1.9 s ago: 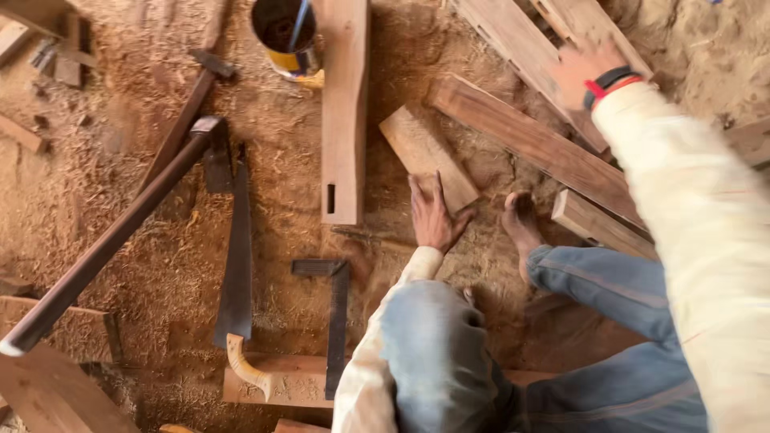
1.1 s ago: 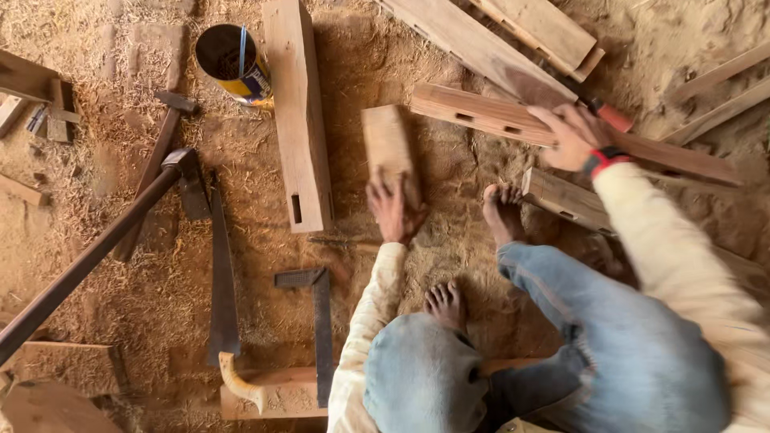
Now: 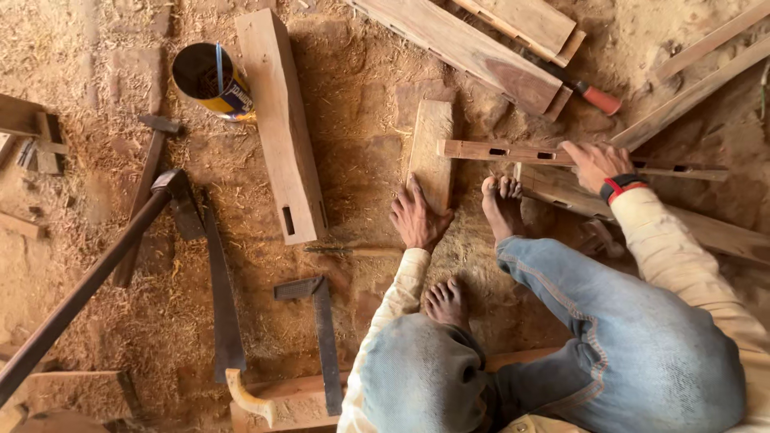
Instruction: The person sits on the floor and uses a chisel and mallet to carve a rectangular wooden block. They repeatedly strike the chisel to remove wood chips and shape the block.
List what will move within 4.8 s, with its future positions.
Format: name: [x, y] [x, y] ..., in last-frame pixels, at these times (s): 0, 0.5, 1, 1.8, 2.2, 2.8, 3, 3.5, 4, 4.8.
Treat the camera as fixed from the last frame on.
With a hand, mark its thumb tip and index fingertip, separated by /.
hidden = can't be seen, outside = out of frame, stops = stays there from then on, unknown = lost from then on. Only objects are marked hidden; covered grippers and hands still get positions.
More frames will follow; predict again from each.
short wooden block: [430, 156] [391, 147] [398, 141] stops
long reddish mortised plank: [582, 160] [547, 157] [545, 155] [572, 154] [566, 135] [570, 155] [559, 153] stops
wide pale plank with scored end: [644, 216] [644, 216] [644, 216] [656, 215] [665, 210] [641, 173] stops
long-handled steel adze: [118, 249] [118, 249] [118, 249] [118, 249] [118, 249] [118, 249] [118, 249] [136, 260] [255, 259] [176, 220]
chisel with red-orange handle: [580, 88] [580, 88] [580, 88] [580, 88] [580, 88] [580, 88] [580, 88] [580, 88] [577, 80] [659, 2]
left hand: [454, 211]/[407, 168] [421, 193]/[365, 168] [452, 170]/[444, 133] [458, 169]/[444, 147] [460, 159]/[443, 145] [464, 158]/[459, 131] [422, 147]/[416, 113] [153, 245]/[142, 269] [279, 284]/[261, 287] [274, 226]/[260, 226]
right hand: [577, 163]/[564, 139] [541, 165]/[521, 140] [533, 169]/[536, 142] [476, 175]/[495, 174] [528, 191]/[552, 164] [601, 188]/[628, 147] [589, 189]/[607, 140] [601, 124]/[608, 118] [575, 104]/[586, 80] [514, 102]/[521, 87]

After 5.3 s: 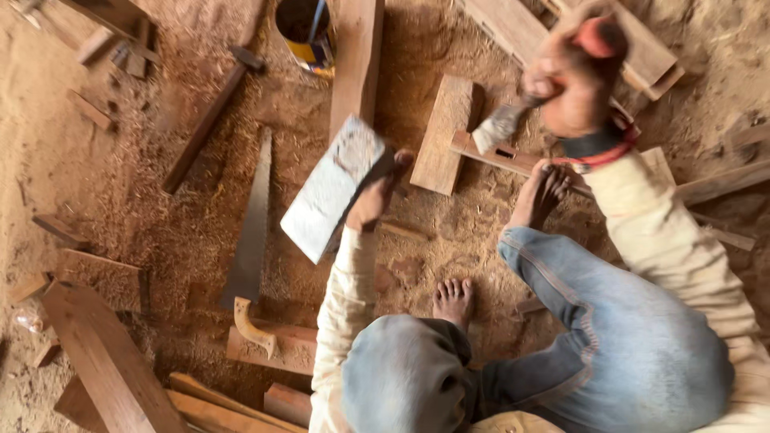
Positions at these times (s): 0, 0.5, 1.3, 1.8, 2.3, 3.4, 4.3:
long-handled steel adze: [351, 186] [349, 145] [346, 141] [354, 147] [346, 153] [383, 129] [367, 146]
chisel with red-orange handle: [547, 87] [477, 86] [490, 90] [484, 98] [469, 106] [441, 140] [454, 143]
left hand: [397, 161]/[409, 157] [394, 153]/[381, 132] [400, 144]/[389, 135] [411, 161]/[409, 155] [400, 161]/[399, 150] [377, 156]/[373, 156] [366, 134]/[383, 140]
right hand: [562, 44]/[568, 61] [466, 78]/[476, 63] [476, 62]/[486, 79] [465, 84]/[479, 95] [444, 105]/[456, 113] [420, 147]/[429, 137] [425, 151]/[425, 136]

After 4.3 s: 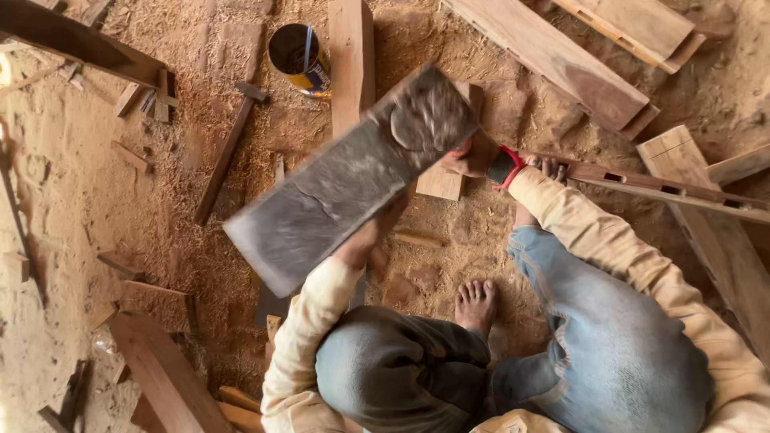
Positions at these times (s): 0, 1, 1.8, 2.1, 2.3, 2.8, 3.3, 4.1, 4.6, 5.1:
long-handled steel adze: [359, 178] [375, 169] [401, 156] [345, 162] [337, 163] [357, 159] [347, 163] [348, 161] [311, 165] [341, 133]
chisel with red-orange handle: [458, 149] [457, 152] [470, 119] [476, 103] [489, 100] [493, 103] [481, 95] [479, 101] [472, 129] [465, 131]
left hand: [366, 157]/[383, 159] [411, 181]/[401, 177] [419, 175]/[414, 174] [409, 166]/[409, 151] [400, 149]/[388, 143] [419, 160]/[413, 147] [413, 154]/[403, 147] [414, 156]/[413, 156] [390, 195]/[378, 166] [410, 155]/[391, 134]
right hand: [433, 157]/[432, 142] [436, 159]/[432, 145] [431, 151]/[439, 145] [454, 92]/[465, 95] [469, 74]/[483, 86] [476, 74]/[491, 83] [456, 65]/[467, 77] [455, 80]/[469, 87] [447, 133]/[459, 136] [438, 148]/[451, 138]

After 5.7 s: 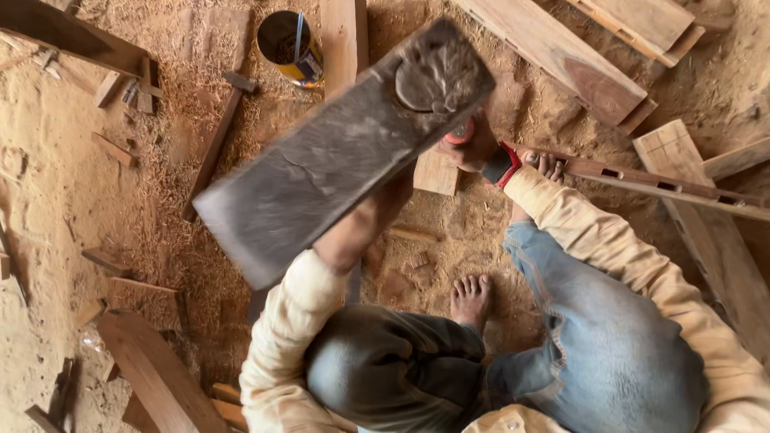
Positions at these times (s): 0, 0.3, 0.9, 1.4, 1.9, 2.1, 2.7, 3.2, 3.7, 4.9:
long-handled steel adze: [349, 154] [392, 132] [372, 146] [376, 138] [341, 151] [341, 147] [353, 139] [350, 144] [355, 148] [380, 120]
chisel with red-orange handle: [458, 132] [456, 137] [459, 136] [499, 117] [542, 96] [537, 111] [512, 109] [471, 95] [473, 102] hidden
left hand: [414, 160]/[405, 149] [422, 163]/[413, 162] [415, 157]/[412, 156] [421, 168]/[416, 139] [404, 140]/[394, 129] [407, 136]/[404, 127] [409, 147]/[384, 115] [406, 149]/[388, 124] [418, 149]/[415, 127] [396, 136]/[386, 132]
right hand: [435, 149]/[447, 104] [431, 146]/[437, 139] [432, 150]/[441, 148] [420, 154]/[427, 154] [467, 148]/[491, 133] [469, 151]/[491, 142] [457, 136]/[472, 127] [451, 76]/[467, 70] [447, 80]/[469, 91] [425, 121]/[439, 114]

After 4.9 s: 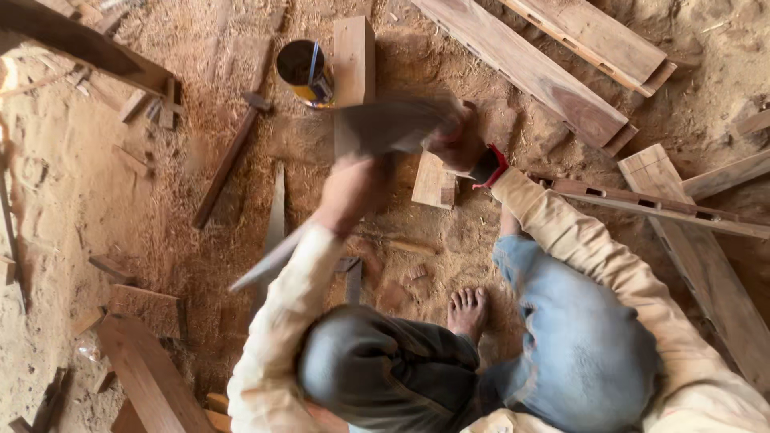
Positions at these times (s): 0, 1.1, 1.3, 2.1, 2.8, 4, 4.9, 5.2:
long-handled steel adze: [383, 138] [416, 156] [407, 140] [348, 150] [341, 147] [336, 146] [275, 159] [399, 146]
chisel with red-orange handle: hidden hidden [458, 152] [463, 126] [469, 121] [462, 126] [457, 133] [452, 138]
left hand: [397, 153]/[388, 149] [411, 166]/[411, 143] [425, 164]/[417, 148] [415, 158]/[417, 159] [401, 142]/[402, 161] [398, 141]/[391, 161] [343, 148]/[359, 139] [412, 156]/[405, 152]
right hand: [424, 143]/[438, 137] [434, 161]/[442, 156] [438, 160]/[445, 156] [441, 113]/[454, 119] [450, 98]/[463, 105] [438, 110]/[453, 117] [431, 136]/[446, 139] [427, 148]/[441, 144]

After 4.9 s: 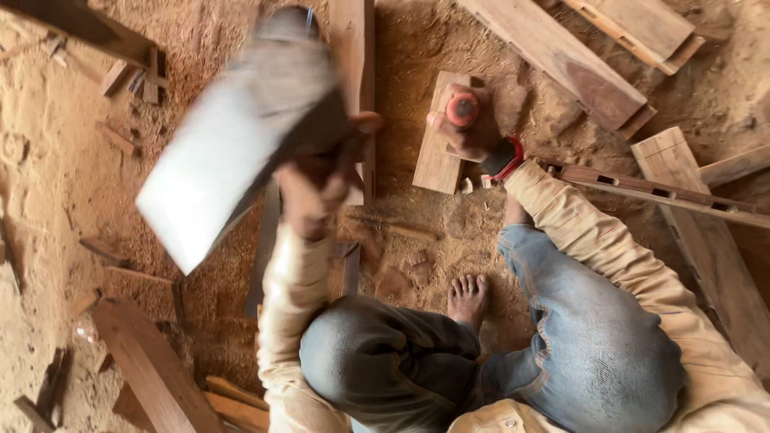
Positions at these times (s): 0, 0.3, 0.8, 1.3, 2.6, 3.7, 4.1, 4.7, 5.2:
long reddish mortised plank: [609, 182] [609, 182] [609, 182] [609, 182] [609, 182] [609, 182] [619, 181] [618, 147] [605, 170]
long-handled steel adze: [265, 144] [400, 129] [379, 123] [275, 143] [409, 140] [346, 144] [342, 173] [352, 160] [360, 167]
chisel with red-orange handle: [462, 114] [457, 118] [450, 124] [450, 125] hidden [545, 78] [562, 127] [594, 132] [537, 134]
left hand: [339, 132]/[357, 122] [414, 141]/[407, 136] [402, 147]/[405, 140] [384, 140]/[384, 123] [411, 152]/[405, 143] [406, 166]/[403, 135] [403, 156]/[402, 137] [404, 155]/[399, 133] [413, 164]/[415, 138]
right hand: [435, 117]/[450, 120] [430, 130]/[444, 125] [430, 135]/[441, 134] [426, 144]/[445, 135] [428, 147]/[425, 132] [561, 28]/[568, 45] [500, 156]/[514, 148] [518, 158]/[520, 115] [503, 163]/[501, 149]

